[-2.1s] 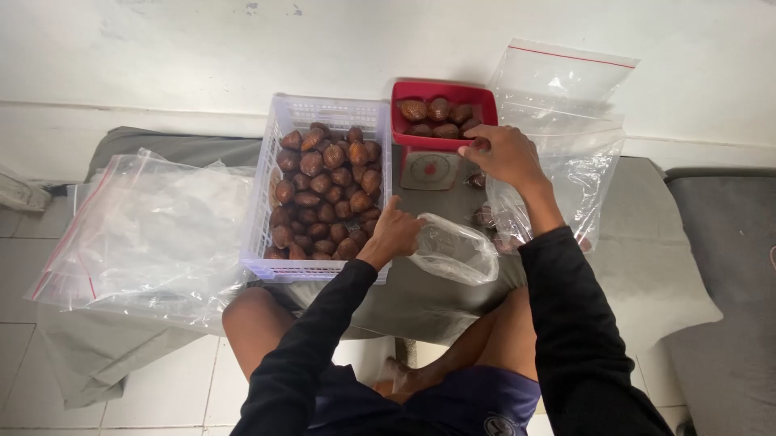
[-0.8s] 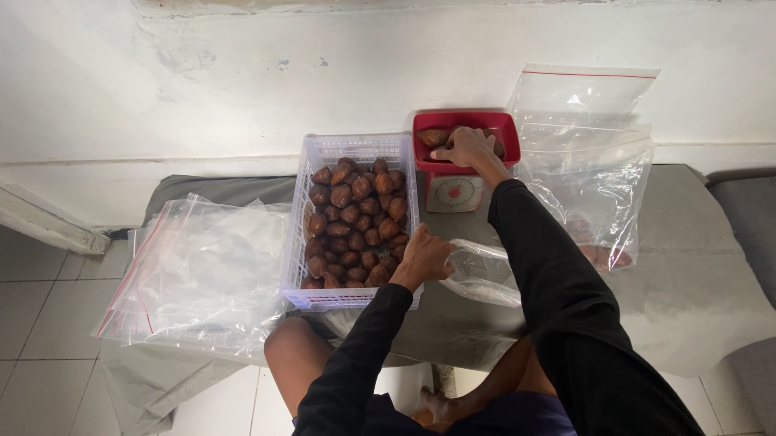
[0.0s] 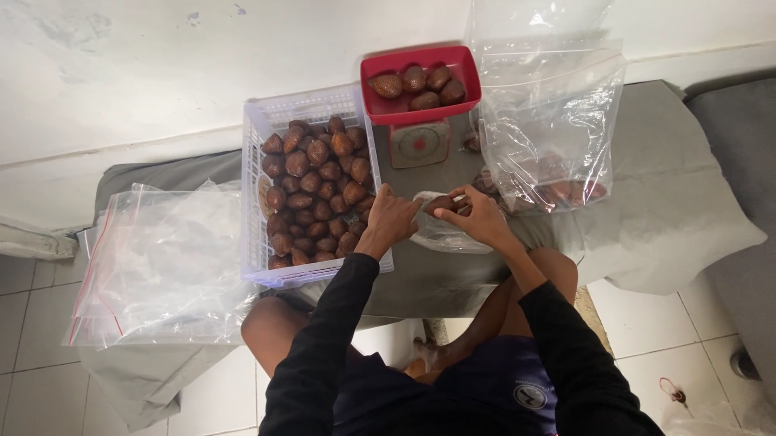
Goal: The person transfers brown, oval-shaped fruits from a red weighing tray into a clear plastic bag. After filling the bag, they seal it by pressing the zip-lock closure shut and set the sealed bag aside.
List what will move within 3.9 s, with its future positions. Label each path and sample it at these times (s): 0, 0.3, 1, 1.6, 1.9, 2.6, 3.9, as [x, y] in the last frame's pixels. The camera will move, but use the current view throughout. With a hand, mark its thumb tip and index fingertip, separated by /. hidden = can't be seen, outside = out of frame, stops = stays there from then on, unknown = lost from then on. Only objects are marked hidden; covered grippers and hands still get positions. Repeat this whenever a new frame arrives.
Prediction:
brown oval fruit: [441, 206] [435, 213] [419, 219] stops
brown oval fruit: [424, 102] [424, 102] [424, 102] [424, 102] [421, 102] [422, 100] [449, 191]
right hand: [437, 213]/[451, 198] [425, 218]/[448, 210] [417, 230]/[425, 215] [441, 114]/[444, 108] [424, 96]/[434, 83] [426, 103]/[431, 92] [447, 203]/[452, 178]

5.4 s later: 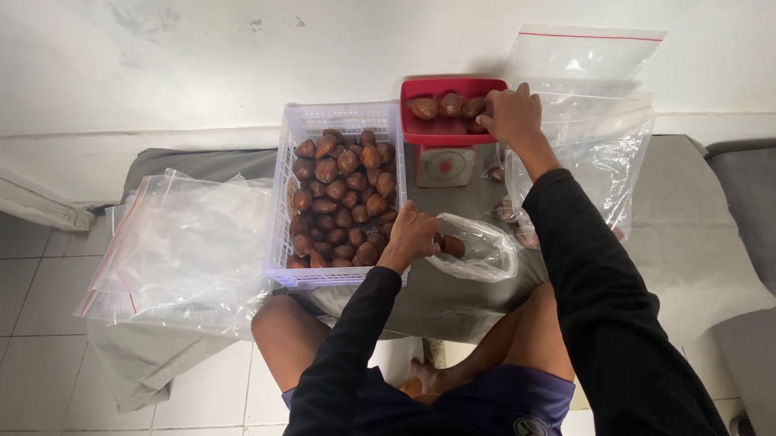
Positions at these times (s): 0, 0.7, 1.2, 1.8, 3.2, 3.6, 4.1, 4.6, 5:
brown oval fruit: [478, 125] [487, 113] [477, 201] [466, 232] stops
brown oval fruit: [473, 108] [473, 108] [473, 108] [473, 108] [474, 105] [494, 88] [483, 235] [475, 250] [476, 250]
right hand: [479, 118]/[489, 107] [486, 123]/[495, 106] [462, 208]/[475, 203] [462, 239]/[476, 228] [473, 118]/[484, 97] [484, 96]/[505, 83] [483, 247]/[481, 228] [480, 261]/[479, 242] [483, 266]/[487, 248]

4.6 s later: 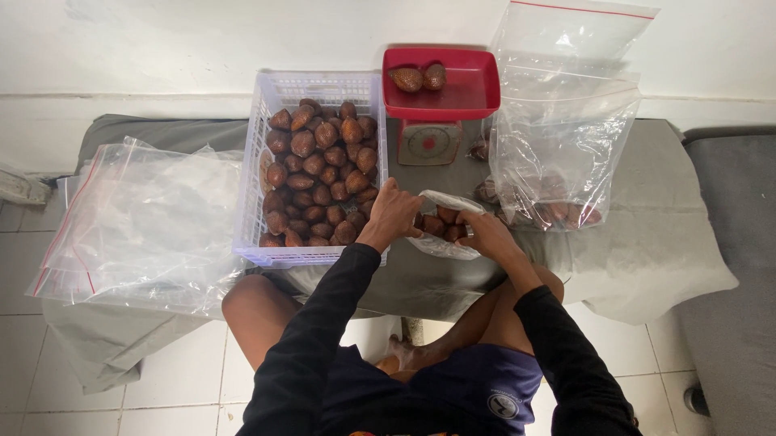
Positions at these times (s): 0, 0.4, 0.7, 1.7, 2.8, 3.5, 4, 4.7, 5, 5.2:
brown oval fruit: [434, 76] [434, 76] [434, 76] [433, 76] [462, 213] stops
right hand: [460, 243]/[460, 223] [463, 248]/[468, 229] [470, 254]/[475, 247] [439, 92]/[439, 63] [462, 210]/[465, 218] [465, 225]/[475, 206] [471, 225]/[472, 208] [474, 222]/[471, 210] [476, 214]/[469, 209] [462, 190]/[464, 188]

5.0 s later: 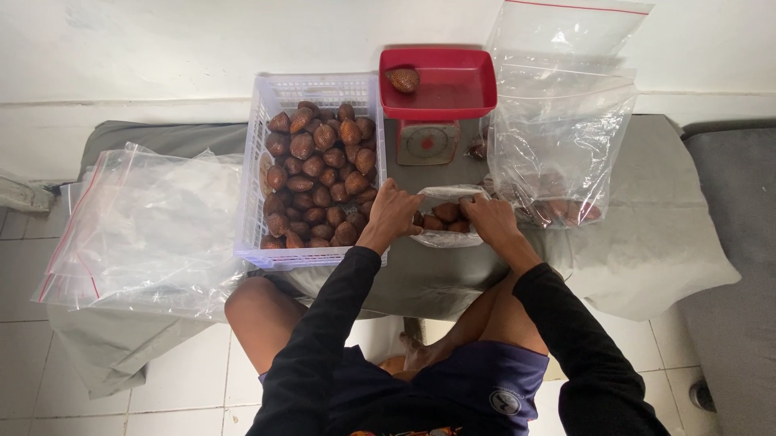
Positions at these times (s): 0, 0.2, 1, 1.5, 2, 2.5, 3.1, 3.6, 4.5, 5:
clear plastic zip bag: [449, 218] [448, 219] [445, 217] [454, 217] [456, 218] [456, 221] [456, 223] [455, 225] [461, 230] [471, 234]
brown oval fruit: [433, 223] [433, 223] [433, 223] [433, 223] [433, 223] [433, 223] [433, 223] [433, 223] [433, 223] [445, 239]
brown oval fruit: [458, 226] [458, 226] [458, 226] [458, 226] [458, 226] [458, 226] [458, 226] [458, 226] [458, 226] [467, 242]
brown oval fruit: [467, 211] [468, 212] [471, 214] [471, 214] [471, 214] [471, 214] [471, 214] [471, 214] [471, 214] [478, 223]
brown oval fruit: [403, 80] [403, 80] [405, 79] [441, 88] [490, 214] [484, 227] [490, 236] [490, 236] [490, 236] [492, 242]
left hand: [419, 234]/[417, 203] [418, 232]/[419, 199] [424, 231]/[413, 208] [424, 230]/[411, 209] [418, 233]/[421, 201] [420, 233]/[424, 199] [422, 232]/[424, 201] [417, 232]/[422, 199] [410, 222]/[404, 217] [443, 225]/[425, 230]
right hand: [477, 213]/[470, 208] [461, 189]/[464, 188] [404, 89]/[413, 69] [451, 95]/[452, 69] [489, 227]/[483, 207] [492, 235]/[483, 216] [484, 225]/[499, 221] [483, 227]/[499, 224] [504, 221]/[506, 235] [508, 231]/[506, 223]

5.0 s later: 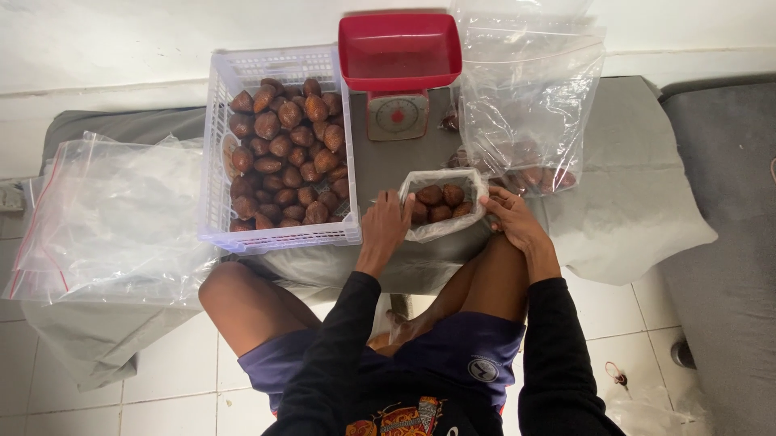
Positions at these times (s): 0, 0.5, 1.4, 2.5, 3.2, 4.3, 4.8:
brown oval fruit: [429, 195] [434, 201] [430, 200] hidden hidden [443, 205] [440, 205]
brown oval fruit: [440, 213] [444, 216] [446, 218] hidden hidden [456, 221] [454, 220]
brown oval fruit: [452, 194] [455, 197] [453, 198] hidden hidden [465, 204] [463, 204]
brown oval fruit: [462, 211] [466, 213] [466, 214] hidden hidden [484, 215] [479, 217]
left hand: [413, 197]/[397, 204] [399, 229]/[393, 231] [403, 210]/[399, 211] [392, 233]/[390, 230] [382, 227]/[384, 224] [405, 213]/[396, 217] [397, 213]/[395, 202]
right hand: [480, 199]/[478, 192] [477, 210]/[483, 207] [478, 205]/[484, 204] [501, 210]/[506, 210] [510, 213]/[517, 200] [498, 209]/[506, 215] [506, 214]/[503, 208]

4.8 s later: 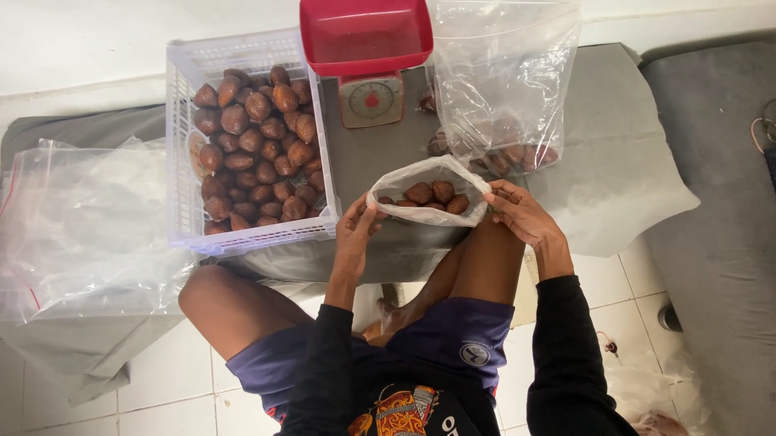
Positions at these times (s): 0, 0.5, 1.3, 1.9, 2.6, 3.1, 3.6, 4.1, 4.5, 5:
clear plastic zip bag: [429, 195] [427, 196] [428, 199] [435, 203] [444, 206] [446, 205] [442, 207] [438, 217] [438, 212] [439, 210]
left hand: [374, 204]/[372, 193] [373, 204]/[372, 209] [376, 201]/[374, 206] [382, 211]/[373, 213] [377, 222]/[374, 222] [377, 218]/[376, 219] [369, 205]/[369, 206] [389, 219]/[375, 217] [373, 213]/[377, 209] [382, 208]/[375, 204]
right hand: [485, 197]/[483, 191] [469, 197]/[476, 195] [474, 200]/[481, 198] [490, 199]/[502, 196] [511, 200]/[522, 207] [512, 200]/[511, 189] [505, 196]/[506, 193] [497, 195]/[495, 204] [504, 185]/[500, 199] [499, 190]/[502, 189]

